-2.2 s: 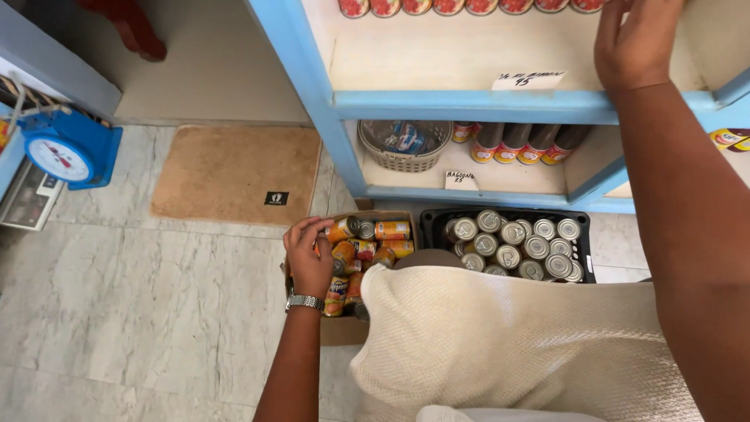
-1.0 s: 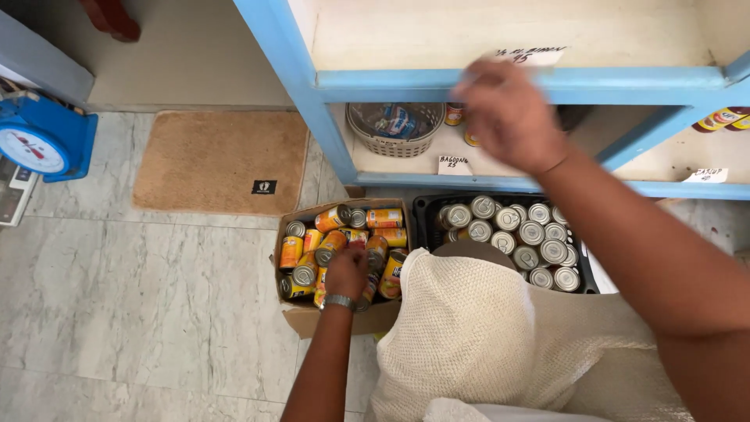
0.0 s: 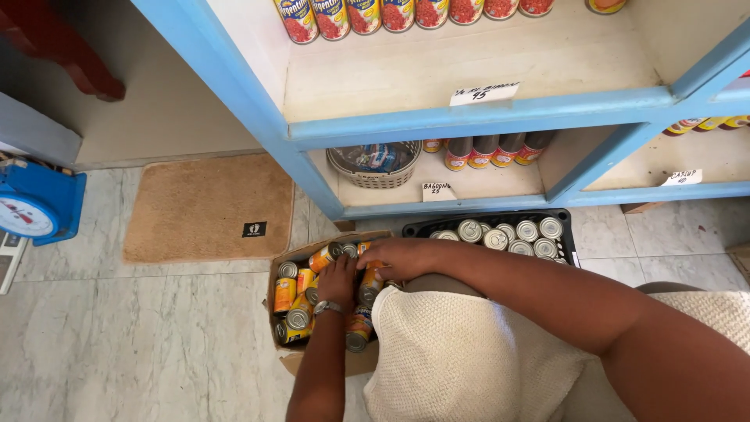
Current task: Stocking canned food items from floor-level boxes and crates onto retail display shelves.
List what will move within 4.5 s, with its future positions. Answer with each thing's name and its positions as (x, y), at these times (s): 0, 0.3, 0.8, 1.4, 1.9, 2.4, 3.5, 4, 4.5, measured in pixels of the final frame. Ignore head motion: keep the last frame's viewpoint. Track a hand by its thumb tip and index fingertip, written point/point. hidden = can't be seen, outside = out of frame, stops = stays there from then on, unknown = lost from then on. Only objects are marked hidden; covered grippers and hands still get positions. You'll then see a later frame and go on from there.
small yellow Argentina can: hidden (353, 264) (358, 267) (345, 255) (344, 241) (367, 184) (582, 23) (584, 19) (579, 17)
left hand: (355, 276)/(355, 262) (361, 279)/(346, 258) (378, 269)/(359, 243) (343, 274)/(339, 264) (329, 260)/(319, 248) (342, 212)/(325, 194) (563, 66)/(580, 21) (579, 51)/(587, 4) (567, 43)/(562, 8)
right hand: (377, 278)/(360, 269) (378, 274)/(358, 262) (368, 266)/(364, 240) (362, 259)/(358, 233) (367, 243)/(354, 220) (399, 205)/(380, 161) (578, 59)/(606, 10) (575, 51)/(603, 12) (586, 48)/(610, 9)

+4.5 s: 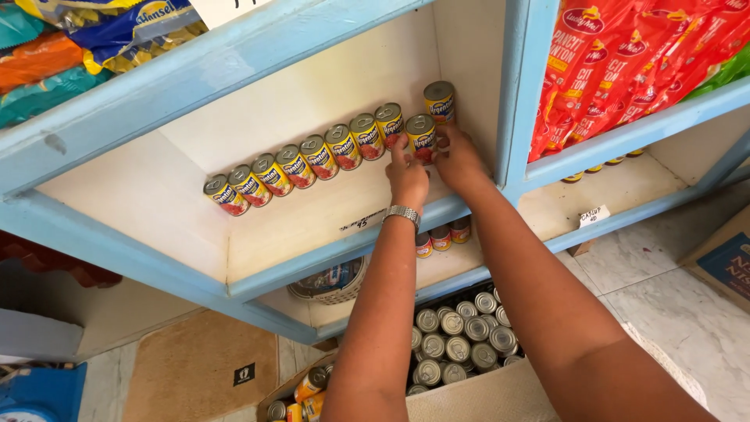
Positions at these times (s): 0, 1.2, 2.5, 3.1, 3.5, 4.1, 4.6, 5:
small yellow Argentina can: (422, 137) (415, 123) stops
large yellow Argentina can: (441, 103) hidden (454, 135) (446, 127) (445, 128) (441, 124) (438, 130) (434, 137)
left hand: (417, 159)/(406, 135) (425, 151)/(409, 127) (447, 149)/(417, 126) (456, 156)/(439, 129) (460, 155)/(438, 125) (465, 155)/(441, 123) (468, 146)/(444, 113) (478, 229)/(477, 194)
right hand: (434, 157)/(440, 128) (431, 103)/(421, 87) (415, 118)/(410, 94) (448, 118)/(426, 96) (437, 106)/(422, 85) (436, 101)/(421, 84) (412, 113)/(378, 76) (331, 256)/(299, 238)

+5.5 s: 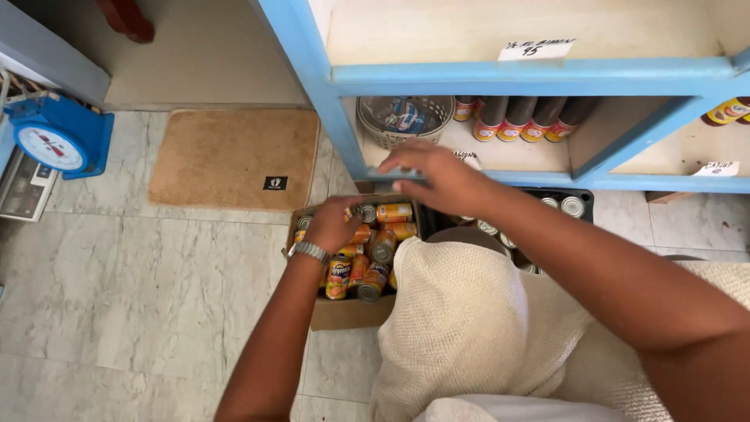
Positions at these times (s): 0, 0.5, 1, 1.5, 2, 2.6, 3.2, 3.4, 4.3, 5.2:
small yellow Argentina can: (317, 254) (317, 254) (321, 241) (369, 201) (391, 133) (434, 12) (439, 1) outside outside outside
left hand: (363, 218)/(365, 200) (360, 258)/(345, 246) (318, 246)/(303, 239) (335, 198)/(361, 209) (396, 156)/(358, 117) (433, 42)/outside (435, 36)/outside (427, 38)/outside (381, 5)/outside outside
right hand: (398, 187)/(383, 170) (385, 215)/(375, 202) (383, 211)/(374, 201) (382, 174)/(370, 172) (411, 111)/(392, 101) (458, 65)/(452, 0) (449, 58)/outside (446, 54)/outside (423, 56)/outside (390, 47)/outside

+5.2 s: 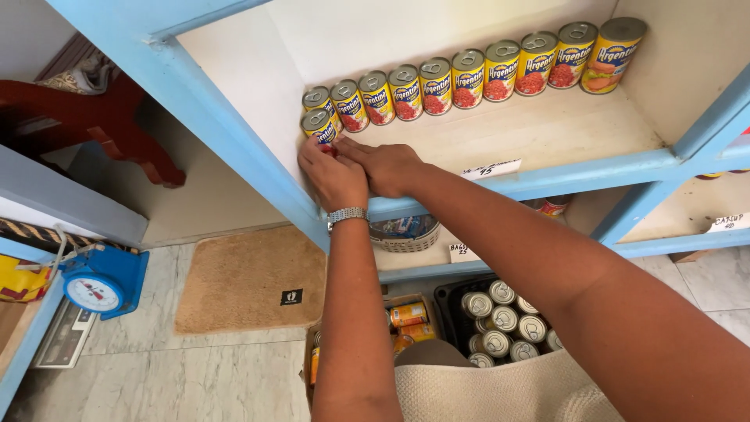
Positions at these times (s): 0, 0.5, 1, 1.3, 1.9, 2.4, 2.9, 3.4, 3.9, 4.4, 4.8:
small yellow Argentina can: hidden hidden hidden (397, 337) (397, 337) (397, 337) (388, 330) (375, 320) (350, 272) (381, 156) (381, 153)
left hand: (336, 147)/(314, 136) (337, 150)/(328, 142) (344, 167)/(340, 143) (375, 232)/(355, 195) (353, 364)/(340, 342) (363, 357)/(356, 338) (384, 336)/(371, 328) (346, 321)/(371, 323) (362, 289)/(324, 269) (377, 167)/(367, 149) (381, 159)/(369, 137)
right hand: (356, 178)/(334, 139) (358, 175)/(335, 145) (365, 168)/(356, 160) (376, 225)/(364, 191) (379, 292)/(349, 270) (388, 326)/(374, 316) (391, 321)/(378, 311) (379, 306)/(369, 300) (370, 266)/(357, 254) (412, 172)/(395, 146) (413, 176)/(397, 145)

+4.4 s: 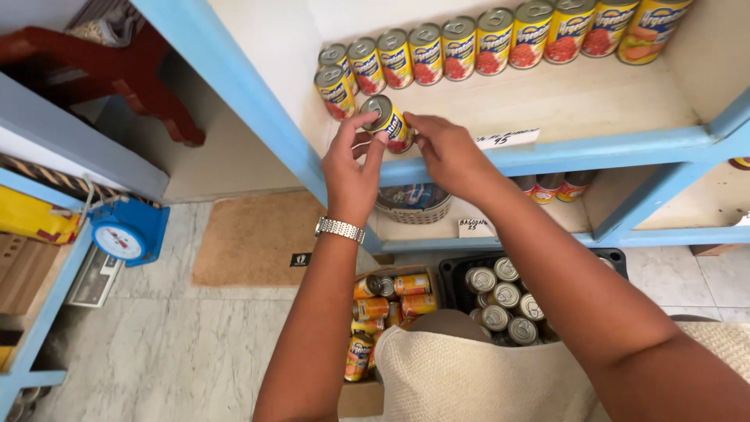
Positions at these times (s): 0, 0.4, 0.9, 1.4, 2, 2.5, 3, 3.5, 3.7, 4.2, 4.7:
small yellow Argentina can: (388, 124) (387, 122) (369, 108) (359, 90) (360, 93) (358, 91) (367, 85) stops
small yellow Argentina can: (323, 346) (323, 346) (323, 346) (323, 346) (323, 346) (323, 346) (323, 346) (323, 346) (332, 345) (335, 320) (337, 292)
left hand: (381, 134)/(373, 114) (386, 127)/(376, 104) (377, 132)/(359, 87) (364, 134)/(348, 101) (366, 144)/(353, 103) (364, 143)/(356, 105) (380, 199)/(378, 164) (302, 323)/(299, 310) (314, 336)/(310, 328) (332, 325)/(308, 300) (340, 306)/(327, 287)
right hand: (418, 142)/(402, 114) (419, 146)/(404, 113) (407, 151)/(388, 110) (397, 140)/(376, 94) (396, 142)/(379, 95) (393, 134)/(382, 92) (394, 172)/(390, 143) (415, 197)/(401, 159) (415, 195)/(401, 156) (418, 194)/(401, 158) (393, 231)/(374, 201)

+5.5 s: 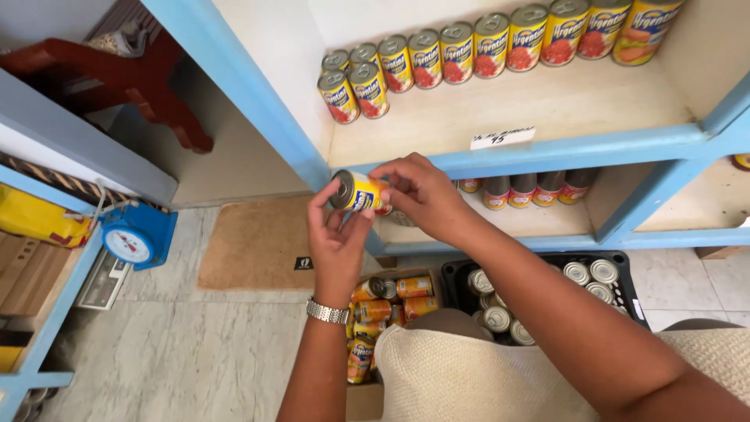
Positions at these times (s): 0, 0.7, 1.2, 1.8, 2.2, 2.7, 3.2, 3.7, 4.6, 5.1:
small yellow Argentina can: (360, 192) (402, 121) (408, 101) (393, 98) (387, 91) (386, 85) (386, 85) (381, 83) hidden hidden
left hand: (370, 215)/(337, 183) (396, 136)/(387, 113) (380, 128)/(368, 78) (373, 131)/(382, 112) (377, 135)/(382, 104) (378, 137)/(378, 101) (379, 139)/(381, 99) (374, 135)/(377, 100) (318, 294)/(319, 283) (370, 285)/(346, 272)
right hand: (386, 196)/(375, 176) (430, 150)/(411, 110) (411, 143)/(414, 117) (407, 147)/(394, 116) (406, 130)/(398, 108) (398, 130)/(400, 103) (396, 136)/(395, 102) (389, 135)/(391, 112) (385, 175)/(377, 147) (391, 174)/(382, 146)

